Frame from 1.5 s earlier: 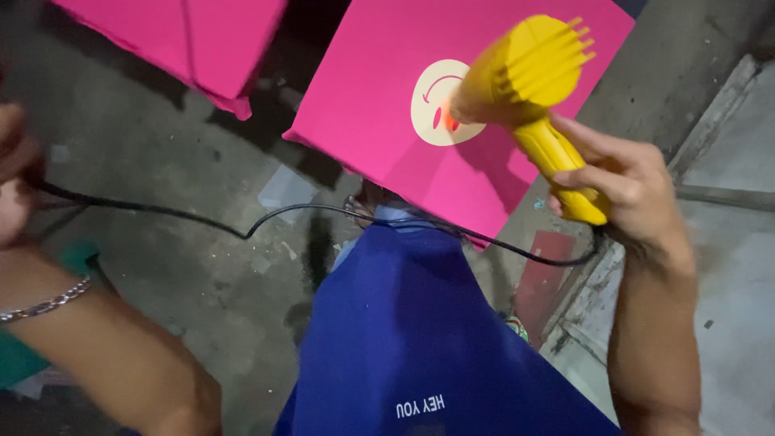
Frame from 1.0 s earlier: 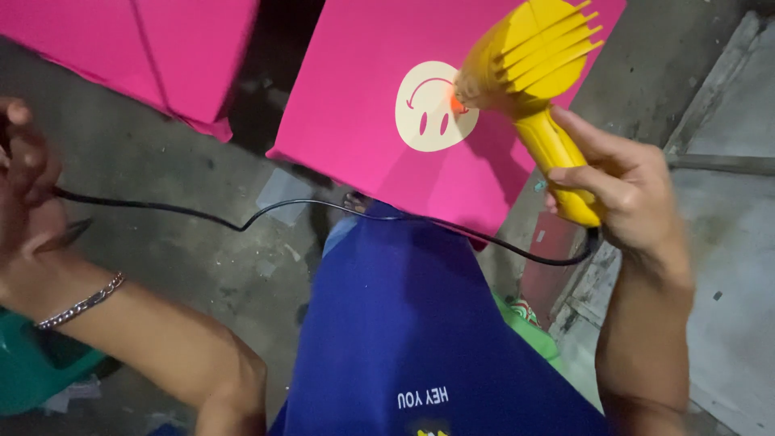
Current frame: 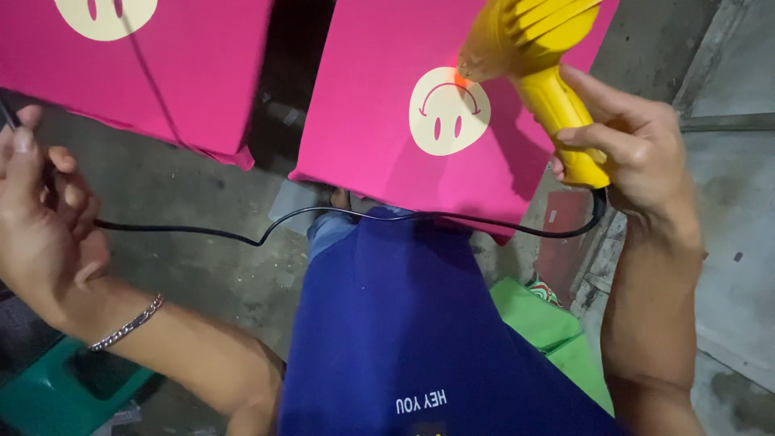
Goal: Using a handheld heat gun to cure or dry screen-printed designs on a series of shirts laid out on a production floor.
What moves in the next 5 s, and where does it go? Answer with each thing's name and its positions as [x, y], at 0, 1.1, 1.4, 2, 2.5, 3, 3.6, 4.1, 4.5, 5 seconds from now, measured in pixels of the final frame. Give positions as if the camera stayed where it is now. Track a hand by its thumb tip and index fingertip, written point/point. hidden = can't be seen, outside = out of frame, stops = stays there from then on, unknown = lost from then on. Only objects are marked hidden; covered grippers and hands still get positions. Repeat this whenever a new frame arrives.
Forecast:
yellow heat gun: [533, 61] [489, 139] [502, 163] [548, 138] [552, 133] [567, 108] outside outside outside outside
black power cord: [254, 242] [247, 216] [246, 223] [244, 230] [235, 222] [200, 214] outside outside outside outside
left hand: [27, 137]/[41, 114] [37, 98]/[50, 79] [29, 89]/[43, 73] [28, 81]/[33, 64] outside/[6, 61] outside outside outside outside outside
right hand: [557, 140]/[557, 70] [525, 212]/[520, 155] [539, 235]/[530, 176] [556, 215]/[567, 156] [561, 206]/[574, 150] [562, 233]/[580, 148] [195, 139]/[205, 29] [96, 79]/outside [81, 90]/outside [92, 118]/[119, 19]

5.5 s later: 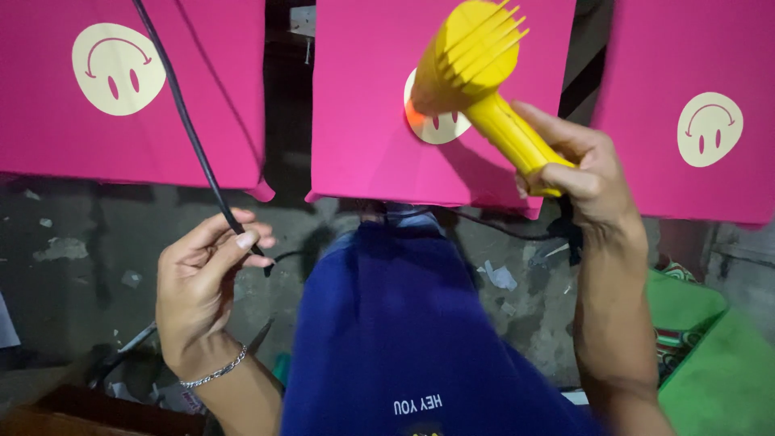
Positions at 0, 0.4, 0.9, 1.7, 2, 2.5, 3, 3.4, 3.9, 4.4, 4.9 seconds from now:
yellow heat gun: [478, 91] [458, 80] [480, 51] [532, 65] [530, 68] [468, 114] [536, 77] [488, 119] [541, 89] [201, 61] [43, 42]
black power cord: [228, 214] [212, 204] [218, 207] [210, 194] [206, 190] [198, 203] [196, 187] [195, 181] [166, 196] outside outside
left hand: [253, 238]/[255, 218] [213, 214]/[249, 220] [224, 220]/[240, 207] [198, 194]/[242, 208] [208, 202]/[232, 190] [203, 215]/[224, 215] [201, 201]/[213, 174] [203, 193]/[218, 174] [176, 206]/[190, 198] outside outside
right hand: [538, 177]/[514, 104] [526, 168]/[502, 93] [532, 149]/[516, 65] [573, 160]/[561, 77] [570, 165]/[562, 82] [532, 200]/[505, 127] [582, 170]/[568, 84] [551, 202]/[525, 137] [590, 198]/[579, 117] [269, 178]/[262, 92] [104, 143]/[108, 66]

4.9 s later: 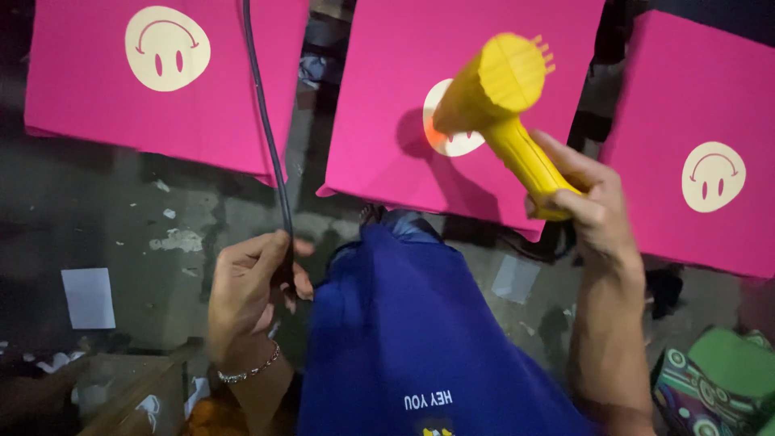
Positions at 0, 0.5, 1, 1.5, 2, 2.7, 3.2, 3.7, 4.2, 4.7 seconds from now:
yellow heat gun: [499, 109] [514, 79] [496, 94] [531, 78] [515, 133] [476, 84] [488, 68] [546, 89] [519, 140] [520, 141]
black power cord: [287, 224] [300, 218] [295, 206] [286, 215] [289, 205] [282, 217] [283, 204] [270, 195] [271, 194] [269, 182]
left hand: [284, 233]/[314, 243] [304, 245]/[317, 228] [293, 228]/[311, 206] [287, 231]/[304, 228] [291, 219]/[310, 206] [288, 233]/[303, 231] [287, 220]/[303, 197] [276, 214]/[292, 206] [262, 189]/[294, 210] [273, 194]/[290, 190]
right hand: [552, 201]/[538, 133] [542, 180]/[543, 106] [542, 178]/[529, 110] [557, 174]/[561, 100] [565, 228]/[549, 159] [533, 168]/[515, 93] [530, 152]/[521, 77] [574, 172]/[573, 95] [560, 230]/[551, 161] [562, 227]/[554, 163]

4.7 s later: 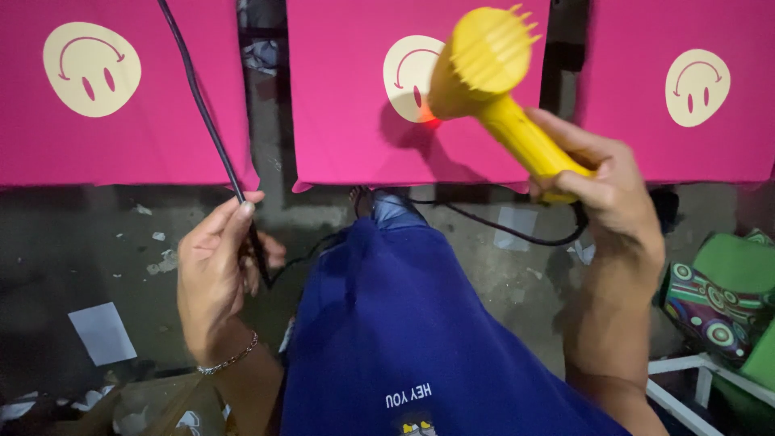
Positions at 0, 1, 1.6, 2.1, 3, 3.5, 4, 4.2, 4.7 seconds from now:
yellow heat gun: [490, 94] [216, 47] [14, 21] outside outside [8, 75] outside outside outside
black power cord: [239, 194] [27, 194] outside outside outside outside outside outside outside
left hand: [245, 206]/[263, 197] [20, 218]/[62, 214] outside outside outside outside outside outside outside
right hand: [549, 178]/[531, 111] [288, 163]/[275, 72] [75, 132]/[82, 42] [32, 132]/[61, 35] [19, 130]/[37, 39] [57, 170]/[74, 90] [19, 128]/[17, 35] outside/[3, 5] outside

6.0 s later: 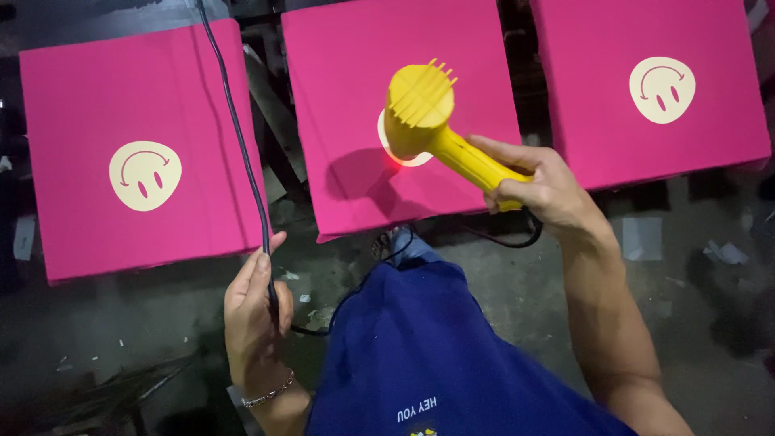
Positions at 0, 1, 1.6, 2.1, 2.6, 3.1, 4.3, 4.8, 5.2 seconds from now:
yellow heat gun: [430, 127] [406, 81] [122, 129] [115, 144] [67, 126] [103, 143] [65, 163] [68, 154] [56, 148]
black power cord: [266, 242] [200, 229] outside outside outside outside outside outside outside
left hand: [265, 257]/[285, 235] [196, 249]/[219, 230] outside outside outside outside outside outside outside
right hand: [497, 195]/[469, 141] [472, 153]/[447, 91] [196, 210]/[171, 159] [166, 213]/[154, 180] [125, 208]/[116, 173] [140, 222]/[142, 186] [110, 242]/[113, 207] [113, 217]/[110, 180] [112, 207]/[100, 171]

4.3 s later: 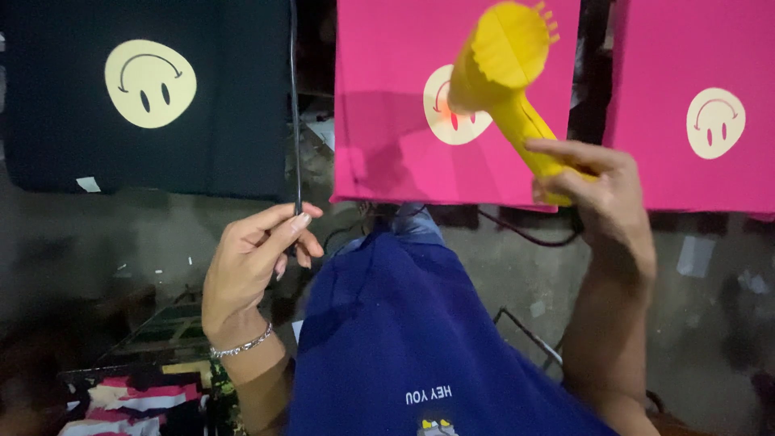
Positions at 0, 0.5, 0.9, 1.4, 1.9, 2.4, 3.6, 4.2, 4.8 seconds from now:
yellow heat gun: [499, 87] [490, 76] [477, 66] [529, 55] [549, 103] [554, 59] [200, 75] [133, 63] [77, 35]
black power cord: [299, 203] [298, 215] [291, 217] [303, 216] [307, 205] [295, 208] outside outside outside
left hand: [305, 219]/[323, 217] [302, 230]/[317, 222] [299, 231]/[313, 224] [306, 230]/[320, 223] [312, 220]/[328, 220] [299, 219]/[315, 221] outside outside outside
right hand: [546, 185]/[526, 147] [532, 158]/[520, 116] [525, 146]/[513, 103] [556, 138]/[549, 90] [587, 193]/[567, 152] [594, 141]/[572, 96] [271, 179]/[264, 148] [177, 162]/[172, 136] [126, 143]/[126, 116]

